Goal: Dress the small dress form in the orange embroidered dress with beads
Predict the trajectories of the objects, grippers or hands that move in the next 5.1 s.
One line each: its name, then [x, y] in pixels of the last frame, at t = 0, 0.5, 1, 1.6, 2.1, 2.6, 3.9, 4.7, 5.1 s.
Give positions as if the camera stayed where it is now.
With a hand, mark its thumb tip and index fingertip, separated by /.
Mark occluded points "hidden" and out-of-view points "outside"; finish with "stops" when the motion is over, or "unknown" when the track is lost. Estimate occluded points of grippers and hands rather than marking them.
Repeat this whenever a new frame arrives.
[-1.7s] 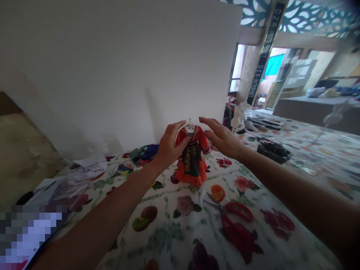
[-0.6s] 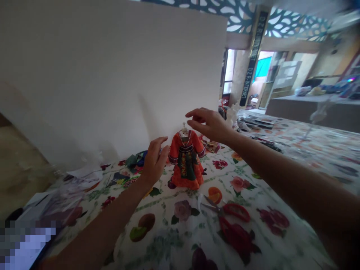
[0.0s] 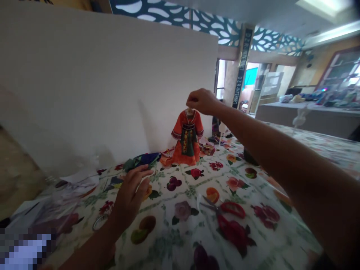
small dress form in orange embroidered dress: [187, 137] [194, 128] [197, 139] [196, 139] [196, 139] [195, 137] stops
left hand: [146, 180]/[153, 174] [143, 186]/[150, 183] [151, 186]/[156, 185] [143, 192]/[151, 187] [183, 172]/[186, 171] [205, 153]/[205, 154] [202, 160]/[201, 158] [202, 159]/[204, 155] [201, 159]/[204, 156]
right hand: [189, 104]/[187, 106] [196, 98]/[196, 99] [196, 114]/[195, 115] [195, 116]/[194, 115] [204, 142]/[204, 144] [200, 145]/[201, 145] [207, 149]/[208, 150] [200, 146]/[198, 148] [203, 143]/[199, 145]

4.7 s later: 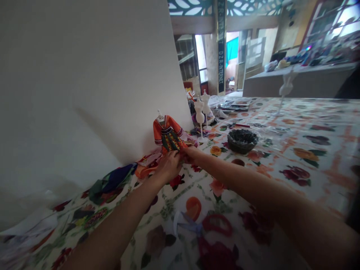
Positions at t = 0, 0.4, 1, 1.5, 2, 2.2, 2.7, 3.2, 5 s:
left hand: [180, 163]/[182, 158] [179, 164]/[182, 159] [178, 167]/[183, 158] [175, 166]/[178, 164] [161, 150]/[155, 139] [161, 150]/[154, 138] [157, 147]/[153, 137] [160, 147]/[158, 140] [163, 149]/[162, 145]
right hand: [177, 148]/[177, 149] [179, 143]/[176, 146] [176, 153]/[178, 154] [171, 151]/[173, 154] [179, 157]/[183, 158] [180, 159]/[184, 159] [182, 160]/[184, 161] [181, 161]/[185, 162] [181, 137]/[177, 140]

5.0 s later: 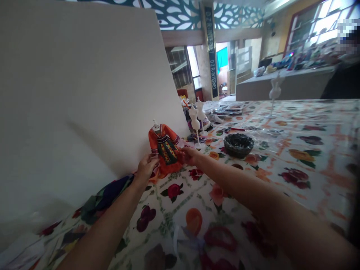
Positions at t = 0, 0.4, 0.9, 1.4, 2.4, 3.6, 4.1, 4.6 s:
left hand: [160, 159]/[159, 155] [159, 160]/[158, 155] [155, 148]/[146, 141] unknown
right hand: [178, 145]/[174, 148] [184, 141]/[180, 144] [188, 143]/[188, 144] [156, 120]/[157, 121] [153, 122]/[155, 126] [152, 123]/[155, 127] [153, 122]/[156, 126] [173, 125]/[173, 124]

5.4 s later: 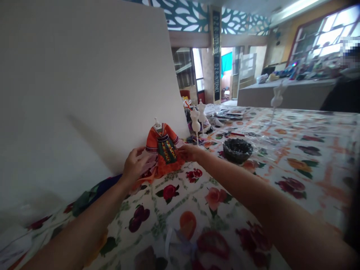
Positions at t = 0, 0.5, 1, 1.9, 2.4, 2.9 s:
left hand: [149, 153]/[146, 149] [156, 159]/[156, 150] [158, 165]/[159, 157] [157, 170]/[160, 163] [164, 171]/[163, 159] [155, 186]/[156, 178]
right hand: [176, 146]/[175, 148] [181, 142]/[179, 145] [175, 144]/[173, 148] [185, 149]/[183, 152] [180, 159]/[177, 156] [176, 163]/[176, 164]

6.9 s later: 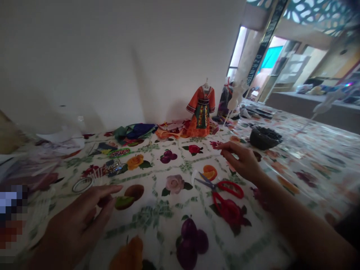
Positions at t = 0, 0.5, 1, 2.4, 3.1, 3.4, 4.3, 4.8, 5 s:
small black beaded headdress: [114, 167] [114, 167] [114, 167] [114, 167] [114, 167] [109, 170] [79, 187] [81, 195] [83, 195]
right hand: [223, 152]/[218, 150] [197, 181]/[189, 177] [195, 175]/[194, 177] [119, 156]/[120, 160] [111, 165]/[111, 167] unknown

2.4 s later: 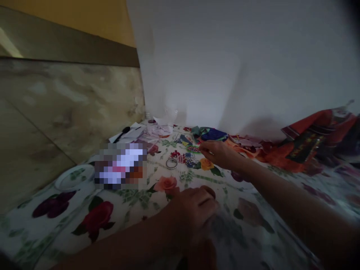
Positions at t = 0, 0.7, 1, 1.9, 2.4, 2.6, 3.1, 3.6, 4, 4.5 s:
small black beaded headdress: [193, 161] [193, 161] [193, 162] [195, 167] [194, 174] [196, 175] [200, 179] [204, 181] [204, 183] [203, 187]
left hand: [213, 214]/[221, 211] [214, 222]/[216, 219] [215, 219]/[217, 217] [199, 179]/[188, 154] [203, 183]/[191, 158] [201, 182]/[194, 161] [208, 189]/[201, 167] [212, 195]/[202, 166] [214, 198]/[206, 165] [210, 195]/[206, 169]
right hand: [203, 150]/[201, 153] [189, 153]/[188, 154] unknown

